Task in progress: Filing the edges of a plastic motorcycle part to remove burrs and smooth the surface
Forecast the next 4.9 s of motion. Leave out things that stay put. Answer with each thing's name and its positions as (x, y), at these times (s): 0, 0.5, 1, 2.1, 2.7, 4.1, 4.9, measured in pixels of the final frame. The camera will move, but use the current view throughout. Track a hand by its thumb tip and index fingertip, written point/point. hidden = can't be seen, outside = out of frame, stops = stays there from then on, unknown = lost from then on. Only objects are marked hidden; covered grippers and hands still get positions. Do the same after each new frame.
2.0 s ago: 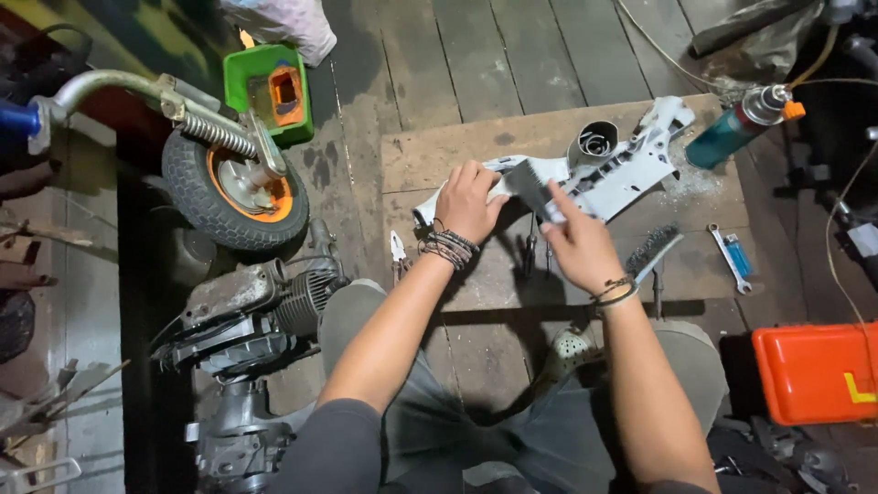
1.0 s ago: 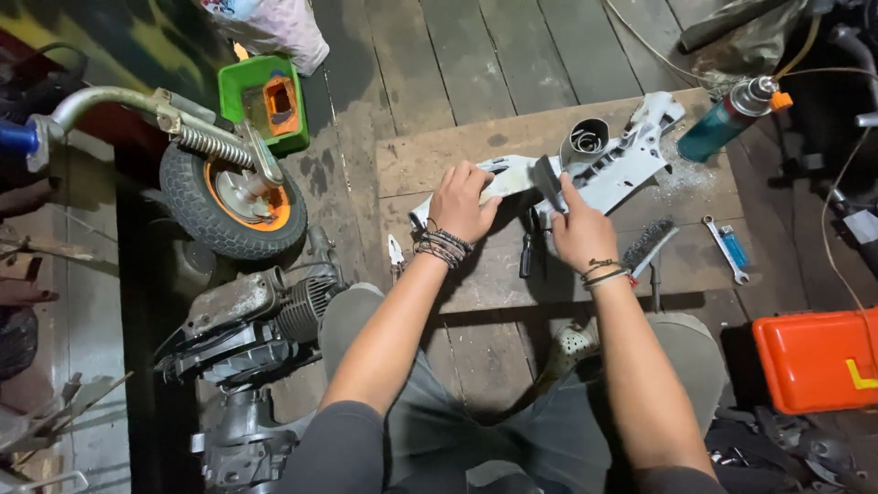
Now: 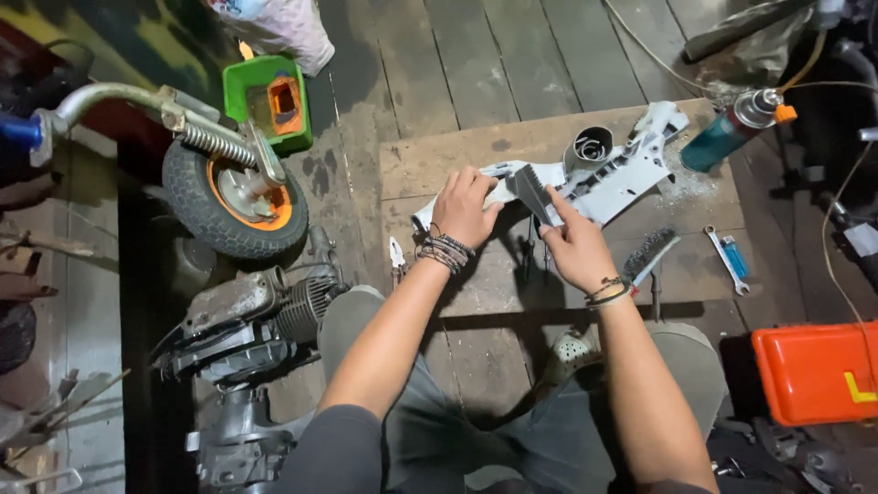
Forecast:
dark gray flat filing tool: (532, 195) (539, 194) (554, 197) (522, 198) (531, 198) (526, 206) (523, 201)
right hand: (546, 233)/(550, 192) (553, 231)/(555, 192) (568, 231)/(571, 192) (541, 233)/(540, 193) (548, 233)/(550, 192) (548, 241)/(544, 198) (544, 238)/(539, 196)

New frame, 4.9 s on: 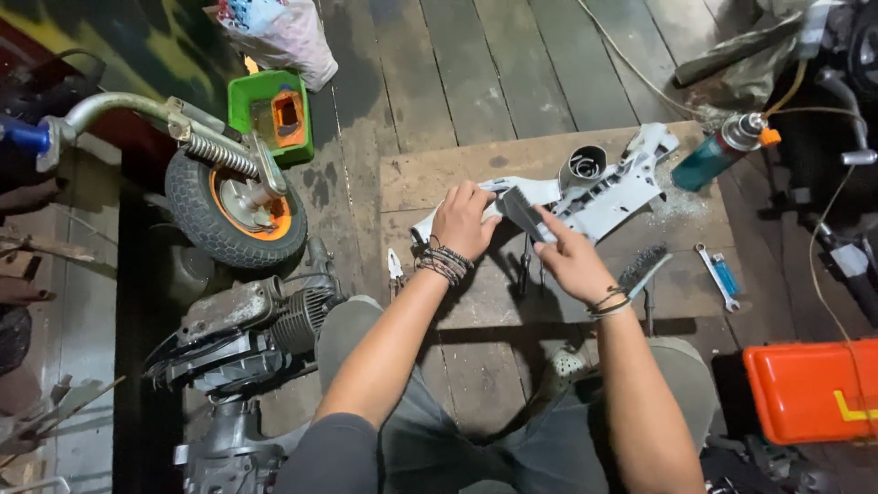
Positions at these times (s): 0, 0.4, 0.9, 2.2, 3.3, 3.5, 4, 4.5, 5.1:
dark gray flat filing tool: (523, 214) (549, 208) (547, 210) (527, 198) (549, 204) (541, 207) (541, 204) (540, 209) (537, 215)
right hand: (543, 250)/(538, 210) (556, 241)/(558, 203) (551, 239)/(555, 204) (534, 234)/(533, 205) (551, 235)/(556, 221) (539, 237)/(547, 226) (534, 234)/(543, 227) (517, 242)/(519, 229) (515, 244)/(518, 235)

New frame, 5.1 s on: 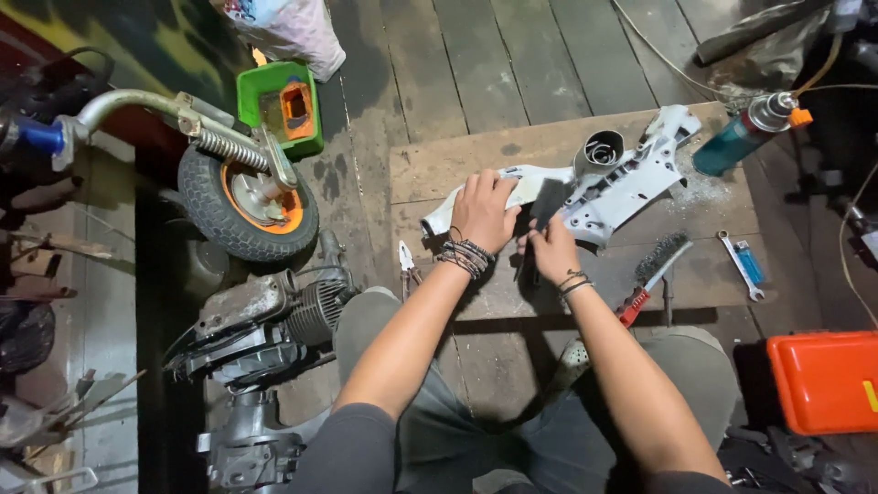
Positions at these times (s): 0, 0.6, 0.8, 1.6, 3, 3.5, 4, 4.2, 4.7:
dark gray flat filing tool: (547, 204) (547, 217) (567, 199) (550, 201) (558, 210) (549, 218) (548, 212) (561, 214) (547, 219)
right hand: (525, 235)/(528, 226) (536, 244)/(542, 234) (554, 229)/(557, 219) (537, 230)/(540, 221) (548, 241)/(550, 232) (544, 250)/(546, 242) (537, 243)/(541, 234) (552, 243)/(555, 235) (542, 248)/(543, 236)

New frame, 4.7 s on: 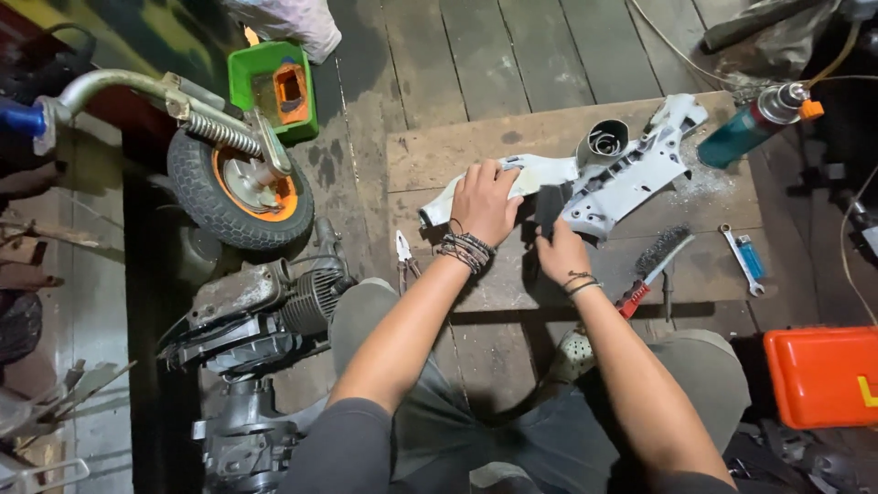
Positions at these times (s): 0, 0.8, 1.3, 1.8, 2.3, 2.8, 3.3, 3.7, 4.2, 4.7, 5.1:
dark gray flat filing tool: (549, 210) (558, 209) (547, 209) (548, 209) (548, 209) (551, 207) (552, 196) (561, 176) (552, 192) (561, 180) (559, 179)
right hand: (543, 239)/(544, 228) (550, 241)/(552, 233) (537, 239)/(537, 233) (541, 237)/(546, 230) (541, 236)/(549, 229) (544, 234)/(550, 230) (548, 223)/(551, 219) (578, 201)/(571, 192) (566, 217)/(564, 206) (571, 209)/(572, 196) (569, 207)/(570, 195)

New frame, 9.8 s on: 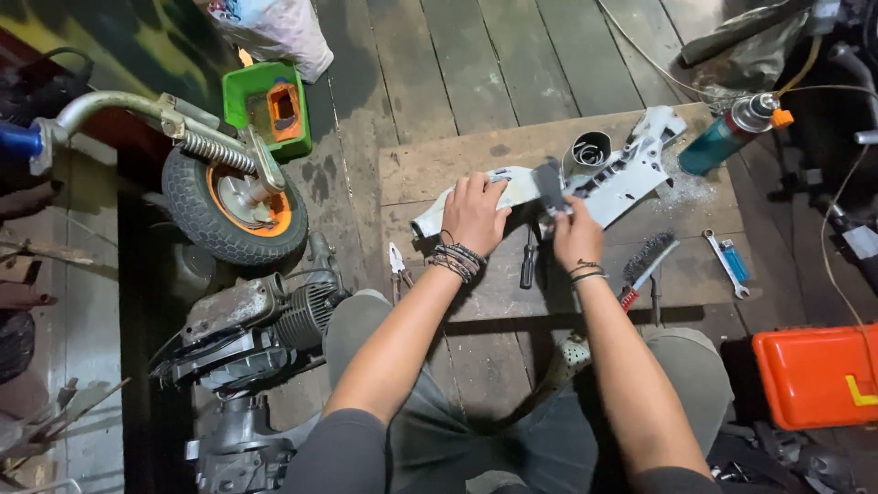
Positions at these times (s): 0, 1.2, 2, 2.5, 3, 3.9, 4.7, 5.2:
left hand: (508, 211)/(502, 183) (508, 211)/(503, 183) (509, 212)/(504, 184) (510, 211)/(504, 184) (510, 211)/(506, 183) (512, 211)/(507, 182) (511, 210)/(507, 182) (505, 220)/(503, 203)
right hand: (562, 216)/(563, 199) (559, 218)/(562, 203) (545, 218)/(545, 208) (548, 218)/(549, 207) (560, 215)/(561, 207) (571, 213)/(593, 179) (572, 217)/(576, 181) (567, 228)/(560, 200)

